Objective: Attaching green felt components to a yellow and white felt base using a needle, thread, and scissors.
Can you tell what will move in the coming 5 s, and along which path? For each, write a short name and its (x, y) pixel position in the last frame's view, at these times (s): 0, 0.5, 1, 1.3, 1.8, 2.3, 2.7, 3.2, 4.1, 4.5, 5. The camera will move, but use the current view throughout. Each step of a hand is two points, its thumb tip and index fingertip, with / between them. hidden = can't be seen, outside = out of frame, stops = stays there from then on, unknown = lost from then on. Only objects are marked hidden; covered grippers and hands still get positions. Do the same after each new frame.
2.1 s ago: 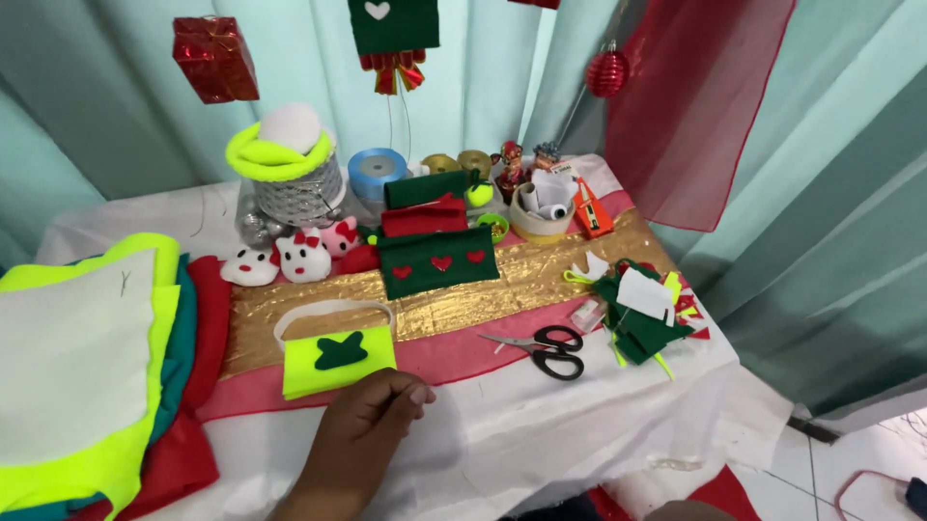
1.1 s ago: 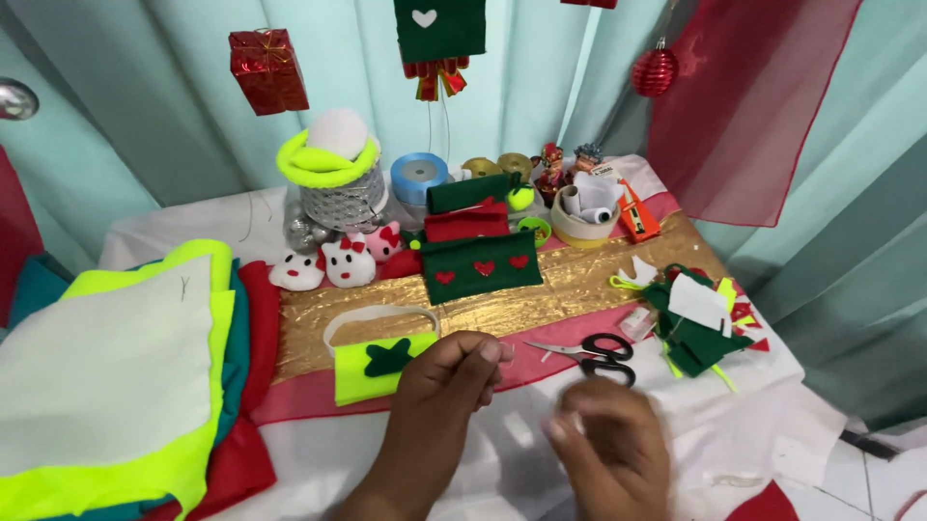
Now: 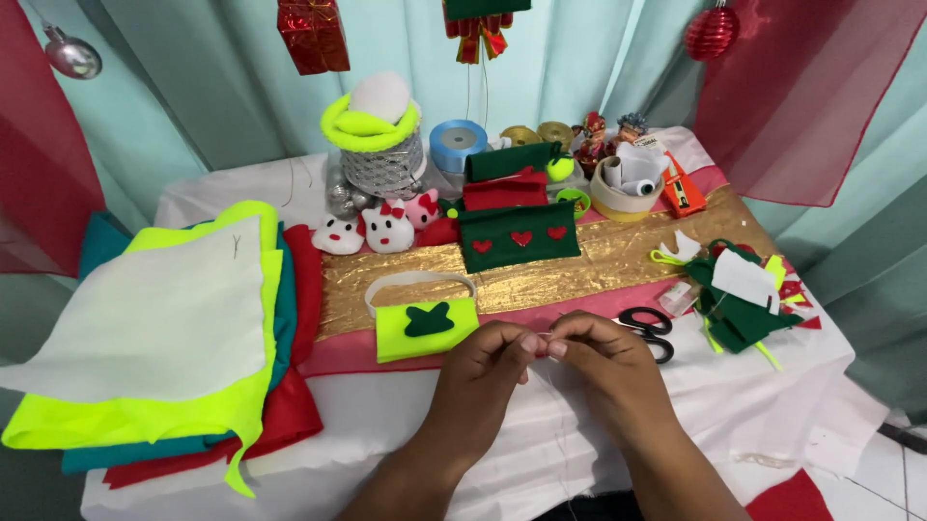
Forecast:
left hand: (532, 337)/(545, 348) (535, 343)/(542, 355) (537, 344)/(549, 352) (536, 345)/(546, 356) (531, 343)/(540, 353) (531, 342)/(539, 353) (534, 343)/(544, 349) (543, 351)/(539, 347) (541, 353)/(549, 348) (529, 347)/(535, 350) (513, 335)/(519, 336)

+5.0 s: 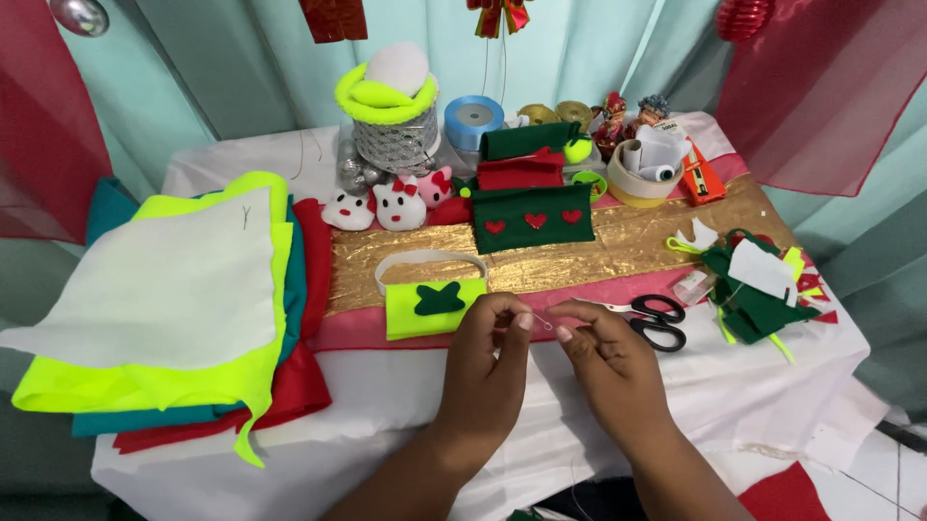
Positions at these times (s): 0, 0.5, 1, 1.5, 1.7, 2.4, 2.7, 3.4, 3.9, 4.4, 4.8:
white sewing thread: (545, 323) (531, 342) (545, 354) (570, 344) (576, 345) (561, 337) (558, 332) (558, 328) (555, 327) (561, 338) (564, 338)
left hand: (526, 317)/(532, 319) (519, 310)/(526, 318) (531, 320)/(534, 321) (550, 337)/(549, 326) (556, 338)/(556, 328) (550, 329)/(555, 330) (549, 329)/(557, 330) (553, 326)/(559, 330) (546, 323)/(555, 318) (543, 332)/(547, 309) (549, 336)/(555, 310)
right hand: (560, 328)/(552, 314) (547, 342)/(542, 343) (562, 363)/(561, 370) (593, 334)/(595, 343) (606, 348)/(605, 349) (575, 339)/(580, 326) (573, 335)/(570, 331) (562, 345)/(556, 338) (559, 345)/(554, 327) (567, 344)/(570, 337) (571, 342)/(574, 334)

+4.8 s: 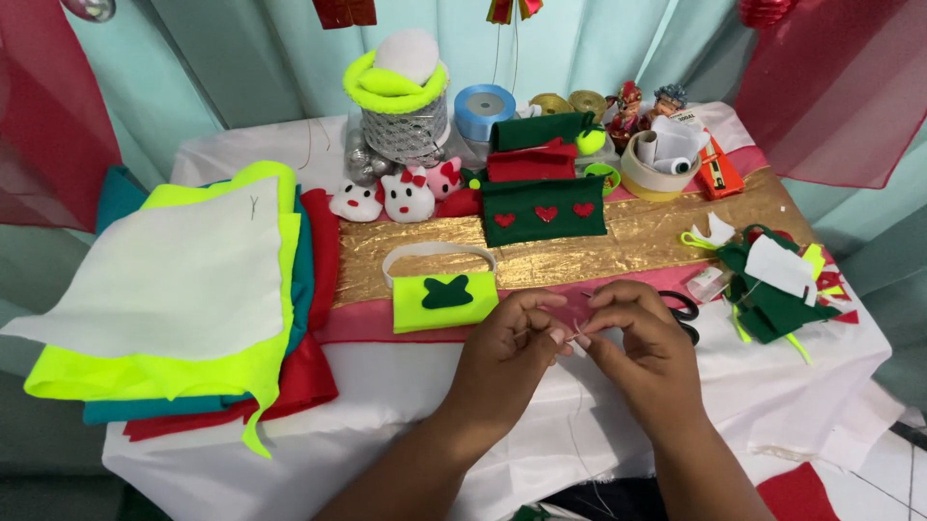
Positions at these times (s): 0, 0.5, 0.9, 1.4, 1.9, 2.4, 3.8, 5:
white sewing thread: (575, 334) (578, 333) (586, 339) (586, 338) (583, 343) (571, 334) (599, 338) (591, 352)
left hand: (560, 332)/(566, 305) (561, 331)/(566, 313) (572, 337)/(580, 330) (580, 344)/(586, 331) (572, 339)/(575, 341) (558, 328)/(567, 327) (549, 327)/(555, 333) (541, 321)/(547, 326)
right hand: (582, 338)/(585, 330) (594, 335)/(596, 330) (592, 343)/(590, 340) (595, 341)/(598, 334) (588, 347)/(596, 330) (549, 369)/(550, 343) (654, 365)/(646, 365) (643, 398)/(648, 396)

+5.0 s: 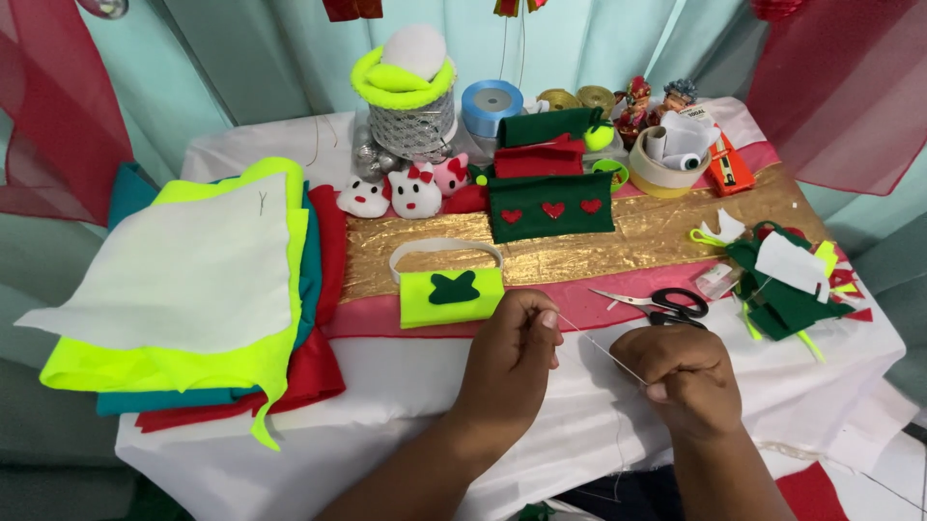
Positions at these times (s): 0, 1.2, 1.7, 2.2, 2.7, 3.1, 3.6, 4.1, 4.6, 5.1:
white sewing thread: (598, 347) (599, 345) (585, 327) (579, 330) (574, 322) (575, 322) (577, 329) (590, 331) stops
left hand: (548, 316)/(554, 322) (573, 335)/(575, 320) (579, 340)/(584, 344) (570, 331)/(574, 329) (571, 328)/(576, 331) (573, 328)/(577, 330) (557, 324)/(571, 309) (592, 350)/(581, 307) (583, 355)/(581, 303) (583, 340)/(589, 330)
right hand: (650, 393)/(656, 392) (631, 337)/(634, 346) (596, 315)/(597, 295) (587, 333)/(585, 328) (581, 346)/(577, 341) (579, 339)/(582, 332) (588, 334)/(587, 326) (591, 338)/(594, 330) (598, 332)/(600, 329) (600, 339)/(601, 333)

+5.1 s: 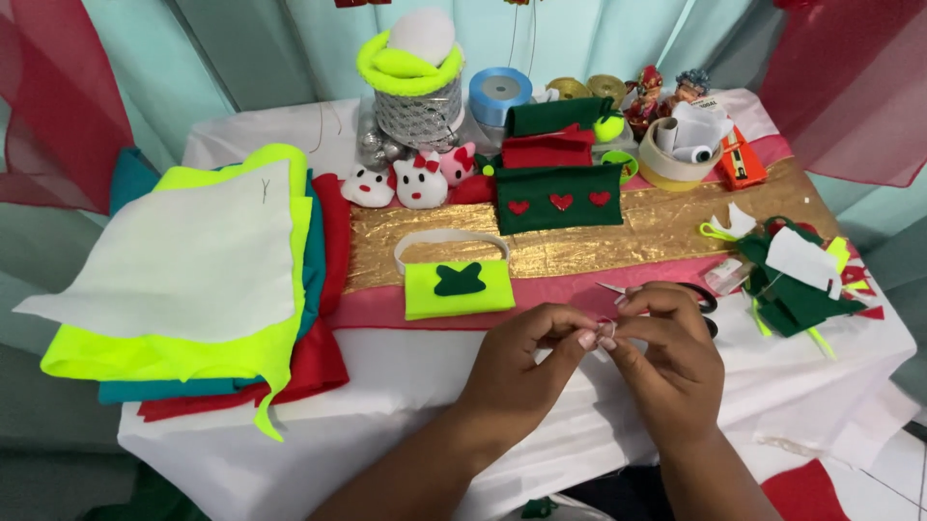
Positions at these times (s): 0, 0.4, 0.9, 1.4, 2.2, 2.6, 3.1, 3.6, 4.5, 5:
white sewing thread: (604, 331) (601, 332) (601, 338) (597, 348) (589, 366) (583, 333) (600, 319) (604, 324) (605, 321) (607, 340)
left hand: (592, 336)/(599, 327) (586, 336)/(589, 341) (580, 332)/(581, 346) (578, 330)/(581, 348) (571, 327)/(576, 335) (569, 325)/(575, 335) (565, 323)/(569, 333) (560, 322)/(565, 332) (556, 322)/(560, 335) (580, 328)/(587, 346)
right hand: (609, 336)/(610, 330) (612, 342)/(623, 323) (626, 337)/(619, 306) (614, 363)/(597, 304) (649, 321)/(646, 290) (584, 351)/(587, 357) (641, 321)/(631, 340) (649, 330)/(636, 349) (651, 323)/(636, 341) (631, 328)/(622, 349)

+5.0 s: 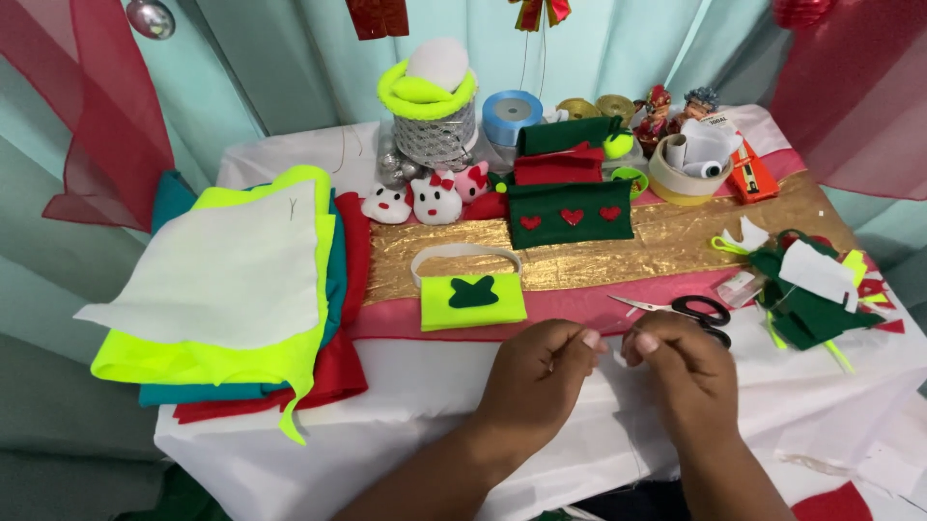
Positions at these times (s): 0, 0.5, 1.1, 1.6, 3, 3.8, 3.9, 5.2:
white sewing thread: (617, 349) (588, 334) (587, 349) (619, 353) (600, 338) (599, 334) (600, 334) (604, 342)
left hand: (590, 336)/(598, 354) (592, 337)/(597, 344) (562, 321)/(574, 322) (600, 353)/(602, 329) (596, 342)/(602, 341) stops
right hand: (640, 337)/(632, 357) (586, 368)/(583, 376) (603, 362)/(610, 377) (646, 339)/(637, 350) (610, 353)/(612, 346) (603, 357)/(599, 353) (601, 355)/(601, 349) (609, 350)/(611, 341)

